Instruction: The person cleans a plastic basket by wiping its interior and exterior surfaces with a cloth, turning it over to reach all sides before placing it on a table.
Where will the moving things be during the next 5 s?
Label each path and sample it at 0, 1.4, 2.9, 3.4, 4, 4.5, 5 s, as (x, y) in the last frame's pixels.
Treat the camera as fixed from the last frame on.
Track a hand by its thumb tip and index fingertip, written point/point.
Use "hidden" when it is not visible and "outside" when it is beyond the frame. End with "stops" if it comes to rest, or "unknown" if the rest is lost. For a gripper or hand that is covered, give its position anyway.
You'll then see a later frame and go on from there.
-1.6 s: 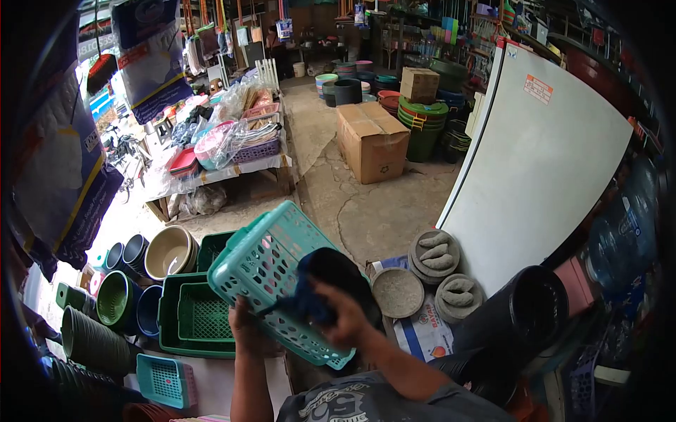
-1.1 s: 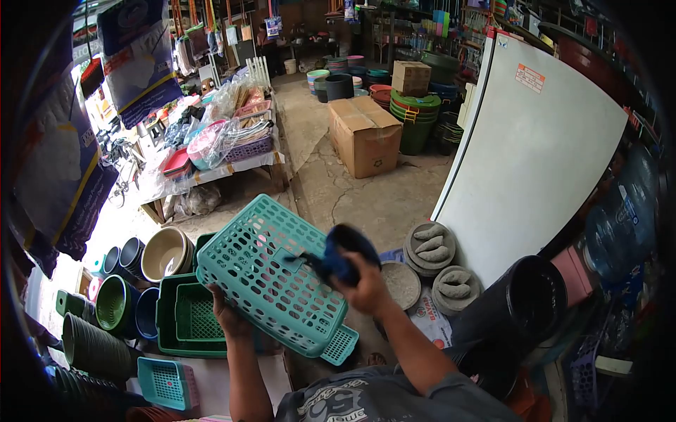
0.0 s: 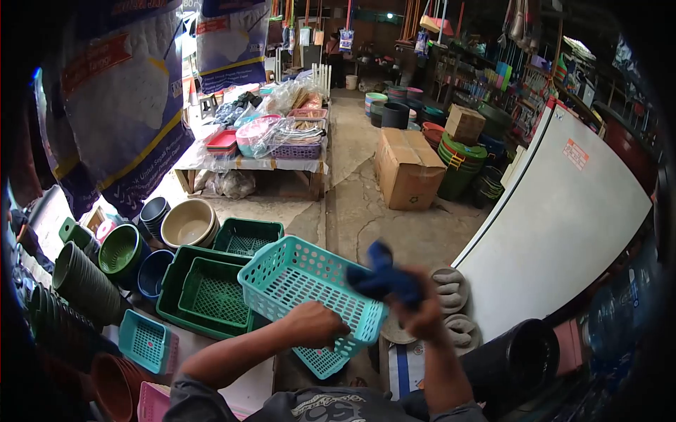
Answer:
teal perforated plastic basket: (308, 292) (338, 278) (359, 299) (355, 310) (346, 327) (333, 326) (333, 331)
blue and gray cloth: (382, 277) (373, 303) (323, 299) (323, 308) (327, 305) (347, 278) (366, 299)
left hand: (329, 348)/(337, 332) (312, 295)/(301, 268) (304, 304)/(311, 291) (320, 316)/(305, 288) (325, 308)/(304, 268) (326, 273)/(323, 248) (335, 280)/(325, 260)
right hand: (390, 307)/(400, 277) (358, 329)/(367, 317) (320, 322)/(317, 293) (317, 307)/(318, 293) (323, 292)/(318, 285) (342, 298)/(332, 288) (363, 322)/(359, 307)

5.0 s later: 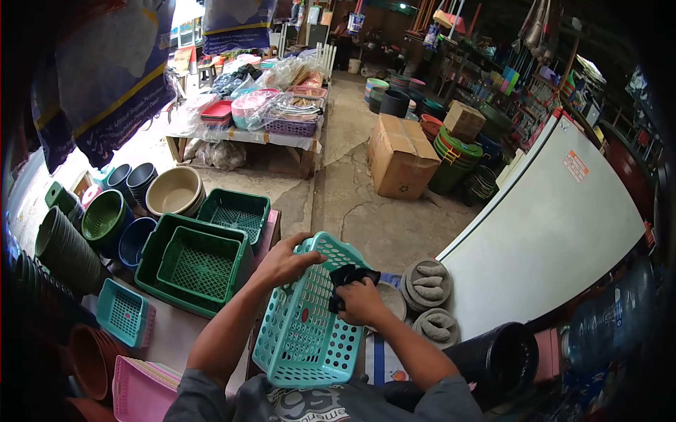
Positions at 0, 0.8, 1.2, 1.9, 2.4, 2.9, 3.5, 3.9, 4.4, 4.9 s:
teal perforated plastic basket: (314, 314) (327, 274) (328, 283) (333, 282) (323, 260) (318, 259) (318, 255) (308, 258) (275, 274) (249, 277)
blue and gray cloth: (350, 283) (347, 293) (344, 275) (306, 256) (344, 256) (319, 274) (313, 292) (295, 301) (364, 283) (342, 328)
left hand: (320, 260)/(312, 238) (312, 237)/(300, 209) (307, 249)/(296, 220) (288, 272)/(278, 229) (276, 266)/(262, 222) (267, 262)/(254, 220) (267, 260)/(253, 218) (269, 264)/(252, 225) (244, 275)/(222, 250) (195, 287)/(177, 271)
right hand: (345, 307)/(342, 291) (339, 323)/(340, 309) (343, 287)/(348, 270) (308, 276)/(314, 250) (327, 285)/(339, 256) (313, 303)/(316, 271) (314, 309)/(317, 288) (301, 320)/(296, 300) (376, 268)/(387, 260) (324, 308)/(317, 299)

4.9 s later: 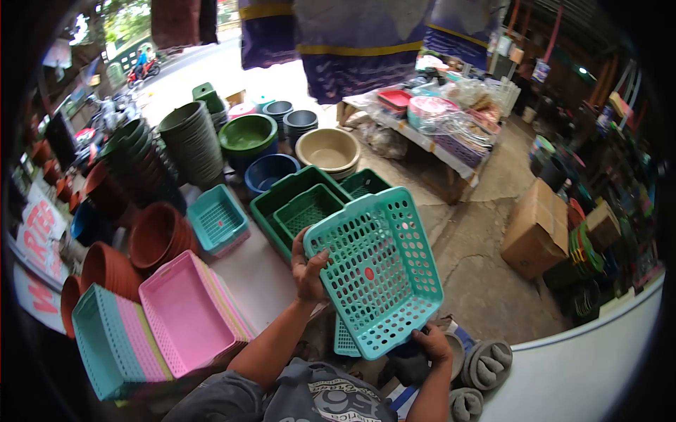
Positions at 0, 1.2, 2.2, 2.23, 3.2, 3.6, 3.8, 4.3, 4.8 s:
teal perforated plastic basket: (373, 272) (214, 204) (220, 220) stops
blue and gray cloth: (410, 361) (233, 252) (237, 260) (238, 262) (366, 351) (354, 372) (345, 364) (344, 357) (349, 355)
teal perforated plastic basket: (348, 338) (348, 338) (348, 338) (348, 338) (348, 338) (361, 332) stops
left hand: (322, 254)/(311, 229) (200, 236)/(191, 223) (223, 255)/(227, 244) (225, 256)/(231, 246) (361, 364)/(361, 362) (359, 315)/(360, 305) (360, 311)/(363, 302) stops
right hand: (411, 336)/(409, 324) (225, 222)/(227, 225) (230, 248)/(231, 253) (233, 249)/(234, 254) (372, 362)/(366, 360) (358, 371)/(359, 373) (352, 361)/(357, 365) (356, 354)/(356, 360) (361, 352)/(361, 357)

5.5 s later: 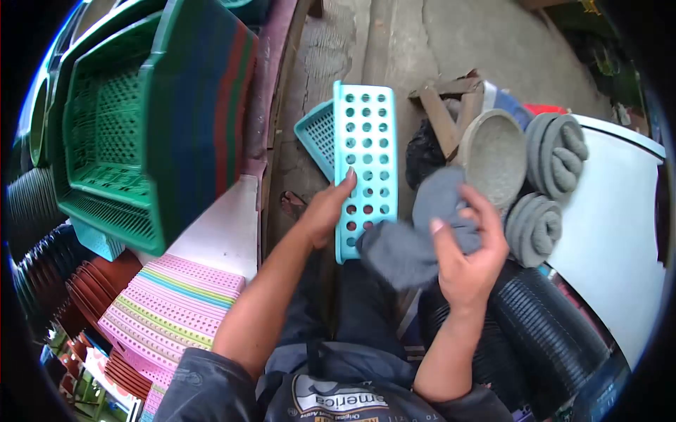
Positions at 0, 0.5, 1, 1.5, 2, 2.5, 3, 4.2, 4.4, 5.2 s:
blue and gray cloth: (423, 234) (354, 366) hidden hidden hidden hidden hidden hidden hidden hidden
teal perforated plastic basket: (364, 171) hidden hidden outside outside outside outside outside outside outside
left hand: (354, 172)/(367, 179) (261, 302)/(410, 220) unknown
right hand: (425, 232)/(444, 203) (344, 395)/(377, 392) unknown

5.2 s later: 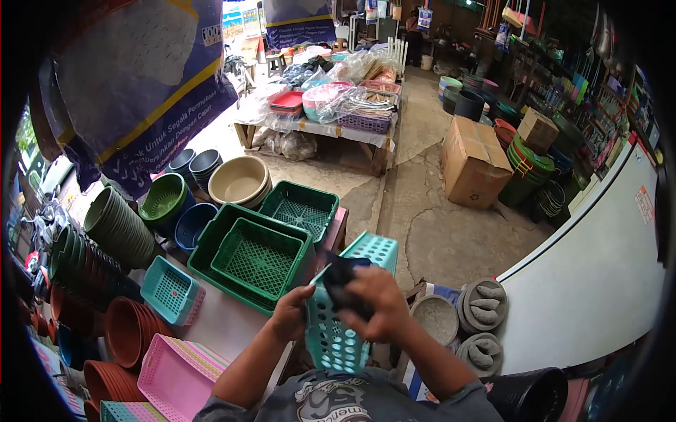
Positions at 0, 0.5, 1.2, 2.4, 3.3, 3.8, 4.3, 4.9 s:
blue and gray cloth: (346, 283) (355, 270) (337, 280) (391, 270) (353, 291) (401, 260) (422, 280) (400, 297)
teal perforated plastic basket: (349, 303) (353, 294) (315, 326) (328, 266) (341, 268) (332, 263) (334, 265) (364, 264)
left hand: (302, 285)/(332, 283) (327, 294)/(348, 299) (310, 296)/(331, 283) (289, 266)/(299, 260) (254, 263)/(281, 255) (255, 261)/(281, 253) (268, 277)/(272, 261) (305, 282)/(296, 258)
right hand: (348, 317)/(352, 290) (359, 312)/(353, 296) (345, 309)/(341, 295) (386, 299)/(391, 285) (345, 340)/(338, 312) (383, 291)/(388, 268) (431, 273)/(423, 264) (375, 327)/(375, 313)

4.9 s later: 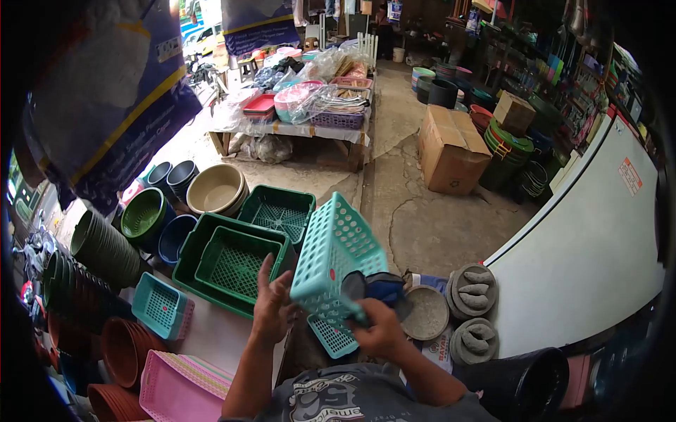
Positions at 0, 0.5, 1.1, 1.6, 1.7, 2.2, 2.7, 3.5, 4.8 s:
blue and gray cloth: (377, 292) (353, 292) (308, 291) (344, 308) (323, 321) (340, 311) (327, 334) (304, 295) (292, 291)
teal perforated plastic basket: (336, 262) (324, 266) (330, 271) (324, 269) (322, 265) (327, 272) (324, 282) (334, 275) (344, 287)
left hand: (277, 285)/(269, 261) (262, 280)/(272, 259) (283, 297)/(281, 269) (286, 307)/(266, 265) (294, 304)/(269, 263) (293, 306)/(271, 263) (278, 302)/(277, 276) (293, 303)/(292, 279) (289, 322)/(297, 302)
right hand: (354, 324)/(353, 310) (330, 349)/(322, 345) (315, 332)/(316, 293) (353, 349)/(348, 323) (326, 355)/(311, 333) (353, 344)/(337, 327) (356, 360)/(338, 349) (303, 318)/(296, 299) (300, 323)/(282, 283)

